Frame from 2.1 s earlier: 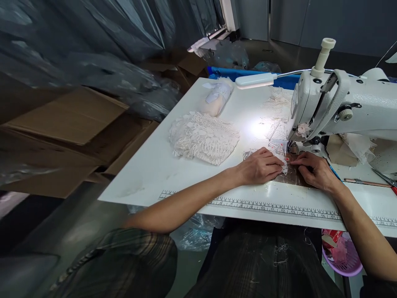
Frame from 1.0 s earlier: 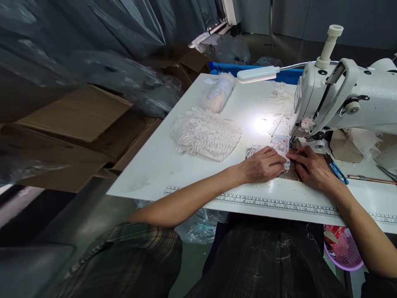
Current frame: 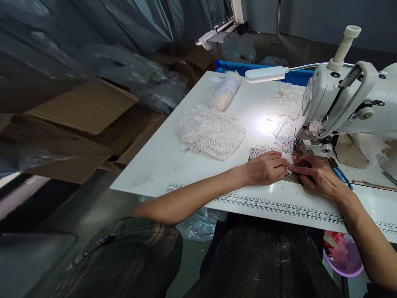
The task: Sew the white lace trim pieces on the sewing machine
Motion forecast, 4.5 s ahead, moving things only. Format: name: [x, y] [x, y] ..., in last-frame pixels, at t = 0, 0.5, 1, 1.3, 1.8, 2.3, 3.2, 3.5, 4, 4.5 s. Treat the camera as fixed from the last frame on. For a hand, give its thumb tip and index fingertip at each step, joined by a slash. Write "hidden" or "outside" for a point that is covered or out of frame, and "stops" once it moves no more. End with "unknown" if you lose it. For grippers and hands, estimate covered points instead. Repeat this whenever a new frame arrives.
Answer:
white lace trim piece: [283, 156] [283, 162] [283, 162] [285, 162] [285, 162] [286, 155] [287, 151] [288, 149] [287, 145] [288, 144]
left hand: [287, 172]/[284, 172] [287, 168]/[286, 159] [287, 173]/[290, 159] [285, 166]/[290, 159] [285, 165]/[289, 159] [289, 160]/[288, 155] [288, 158]/[292, 152] [288, 158]/[293, 151] [289, 156]/[293, 152] [289, 156]/[291, 156]
right hand: [300, 172]/[286, 170] [300, 171]/[287, 171] [299, 172]/[287, 169] [299, 171]/[287, 170] [299, 171]/[287, 169] [298, 168]/[287, 164] [299, 166]/[289, 161] stops

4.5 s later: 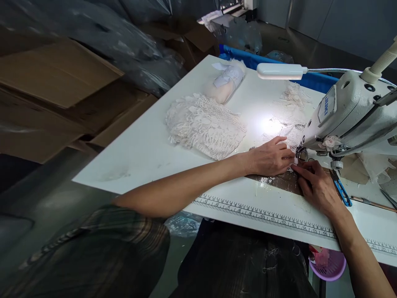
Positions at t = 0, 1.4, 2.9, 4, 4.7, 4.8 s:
white lace trim piece: [291, 151] [292, 143] [293, 143] [292, 136] stops
blue thread snips: [341, 190] [341, 190] [341, 190] [302, 157] [300, 154] [300, 154]
left hand: [291, 163]/[292, 163] [292, 159]/[290, 162] [295, 160]/[292, 162] [293, 152]/[297, 142] stops
right hand: [301, 175]/[290, 166] [310, 167]/[304, 162] [337, 165]/[328, 161] [300, 156]/[303, 160] [297, 150]/[299, 154] [297, 150]/[299, 153]

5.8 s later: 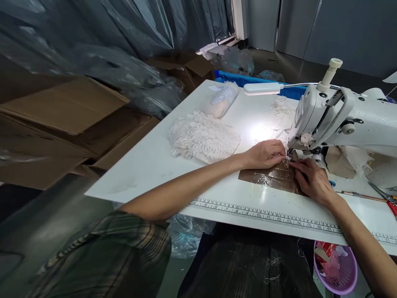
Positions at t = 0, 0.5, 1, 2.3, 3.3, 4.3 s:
white lace trim piece: [283, 142] [282, 144] [282, 146] [280, 145] [281, 138] [270, 140]
left hand: [285, 157]/[284, 160] [283, 162]/[283, 165] [284, 162]/[283, 164] [281, 169]/[284, 161] [282, 157]/[285, 151] [232, 141]/[236, 130]
right hand: [297, 172]/[288, 165] [300, 167]/[290, 163] [300, 166]/[291, 160] [294, 169]/[289, 161] [305, 169]/[303, 166] [307, 170]/[306, 161]

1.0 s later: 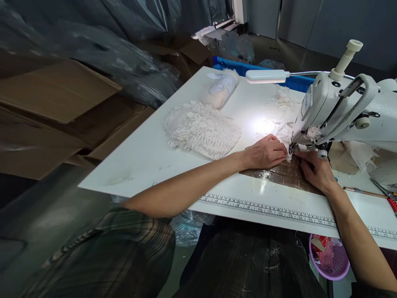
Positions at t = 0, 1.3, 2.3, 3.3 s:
white lace trim piece: [285, 140] [282, 139] [283, 132] [273, 134]
left hand: [286, 156]/[284, 158] [283, 164]/[285, 155] [283, 151]/[287, 145] [232, 133]/[237, 122]
right hand: [302, 161]/[293, 155] [296, 164]/[291, 156] [307, 164]/[305, 161] [308, 165]/[307, 156]

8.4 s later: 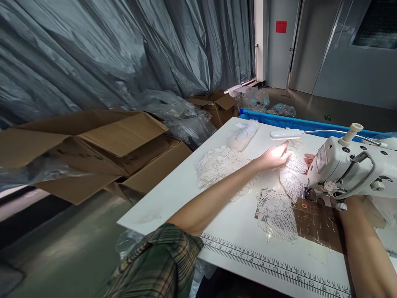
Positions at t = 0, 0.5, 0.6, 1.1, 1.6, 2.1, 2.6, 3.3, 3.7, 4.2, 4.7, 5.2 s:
white lace trim piece: [293, 174] [297, 163] [297, 162] [298, 172] stops
white lace trim piece: [277, 214] [277, 214] [277, 214] [280, 213] [292, 238] [287, 207] [296, 209] [296, 208] [293, 212] stops
left hand: [292, 154]/[291, 153] [303, 176]/[305, 171] [302, 174]/[308, 170] [274, 197]/[271, 199] [303, 233]/[313, 243] [288, 189]/[291, 187] [302, 211]/[297, 201] [301, 210]/[302, 199] [303, 212]/[305, 207] [299, 208]/[299, 210] [300, 206]/[299, 209] [299, 209]/[297, 213]

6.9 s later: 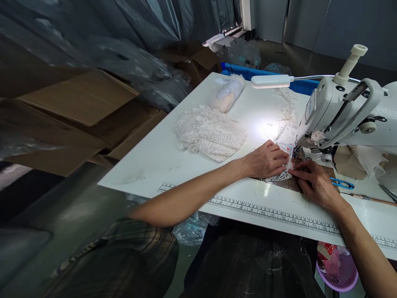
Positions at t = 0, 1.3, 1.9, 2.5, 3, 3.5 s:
white lace trim piece: [281, 171] [282, 168] [284, 165] [284, 165] [283, 166] [285, 162]
left hand: [285, 167]/[287, 163] [286, 161]/[292, 160] [287, 160]/[293, 160] [286, 160]/[293, 159] [289, 158]/[290, 160] [290, 155]/[290, 155]
right hand: [300, 176]/[286, 173] [299, 176]/[287, 167] [299, 174]/[287, 167] [299, 173]/[288, 166] [299, 172]/[289, 162] [299, 167]/[293, 157]

